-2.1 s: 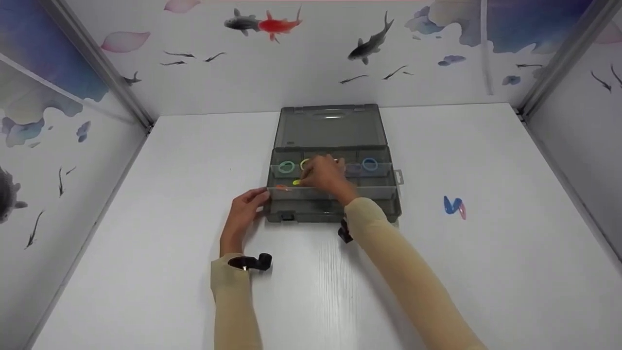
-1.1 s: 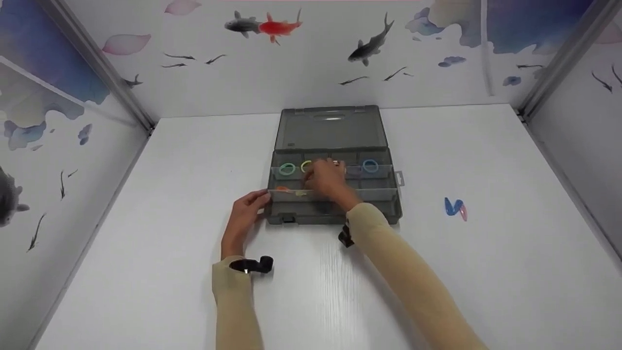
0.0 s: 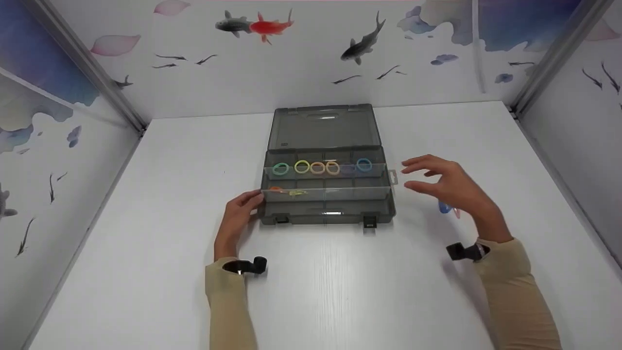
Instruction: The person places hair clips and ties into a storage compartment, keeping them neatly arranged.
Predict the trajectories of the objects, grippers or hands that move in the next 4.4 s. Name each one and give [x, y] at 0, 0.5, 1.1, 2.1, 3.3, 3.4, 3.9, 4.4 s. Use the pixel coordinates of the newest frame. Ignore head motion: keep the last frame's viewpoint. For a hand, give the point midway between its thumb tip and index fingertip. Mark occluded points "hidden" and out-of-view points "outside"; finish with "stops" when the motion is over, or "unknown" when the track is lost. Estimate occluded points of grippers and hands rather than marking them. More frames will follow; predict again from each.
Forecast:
blue hair clip: [443, 207] [443, 207] [443, 207] [440, 203] [429, 201] [429, 200] stops
right hand: [406, 181] [453, 188] [448, 195] [440, 199] [433, 203] stops

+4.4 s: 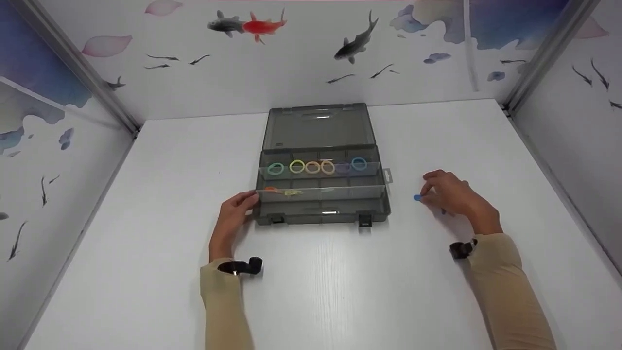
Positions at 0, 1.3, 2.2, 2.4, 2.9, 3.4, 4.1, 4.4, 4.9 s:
blue hair clip: [419, 198] [405, 182] [364, 171] [345, 169] [318, 170] [303, 177] [307, 182] [309, 186] [309, 191]
right hand: [425, 200] [411, 186] [372, 175] [353, 173] [325, 174] [310, 180] [314, 185] stops

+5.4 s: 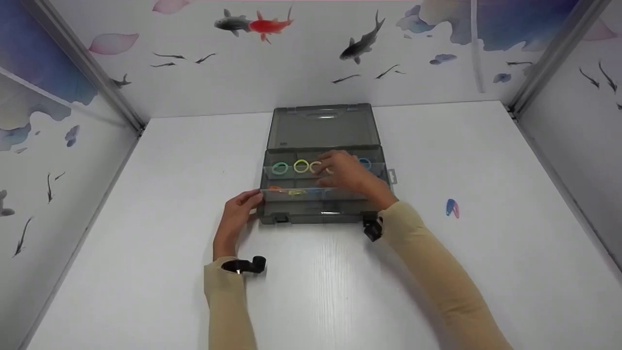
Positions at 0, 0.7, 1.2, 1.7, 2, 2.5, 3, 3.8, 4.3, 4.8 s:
blue hair clip: [449, 206] [449, 206] [449, 206] [449, 206] [449, 206] [452, 208] [445, 204] [436, 200] [420, 177] [389, 167]
right hand: [321, 182] [366, 184] [413, 192] [448, 196] [449, 200] [452, 206] [448, 205] [442, 202] [429, 182] [397, 169]

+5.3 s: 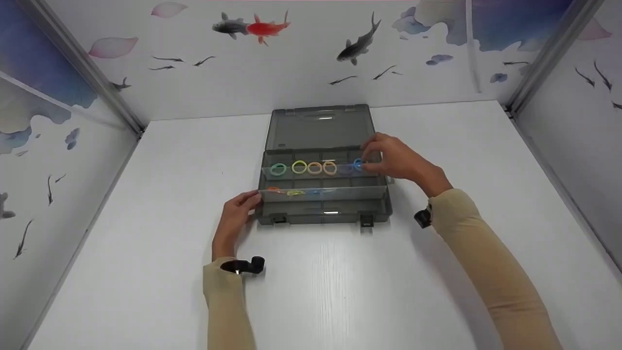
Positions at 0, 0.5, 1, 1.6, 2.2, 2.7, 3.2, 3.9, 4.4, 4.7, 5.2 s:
blue hair clip: [358, 165] [340, 173] [332, 181] [331, 186] [330, 191] stops
right hand: [367, 169] [349, 177] [341, 185] [341, 186] [340, 187] [345, 179] [385, 179] [443, 196] [458, 202] [460, 205] [461, 208]

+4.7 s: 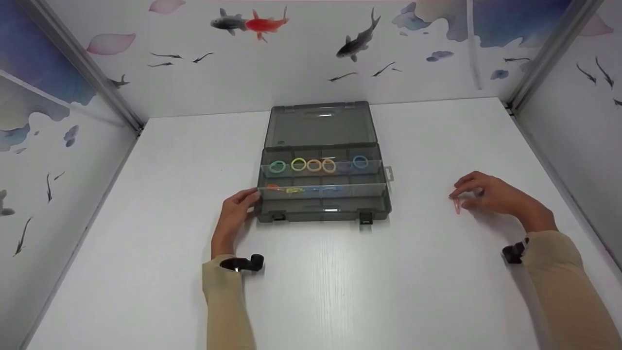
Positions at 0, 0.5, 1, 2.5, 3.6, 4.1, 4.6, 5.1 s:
pink hair clip: [458, 205] [456, 206] [456, 206] [414, 170] [362, 168] [350, 175] [349, 179] [349, 182]
right hand: [459, 203] [460, 205] [459, 206] [420, 173] [372, 170] [360, 178] [358, 183] [357, 185]

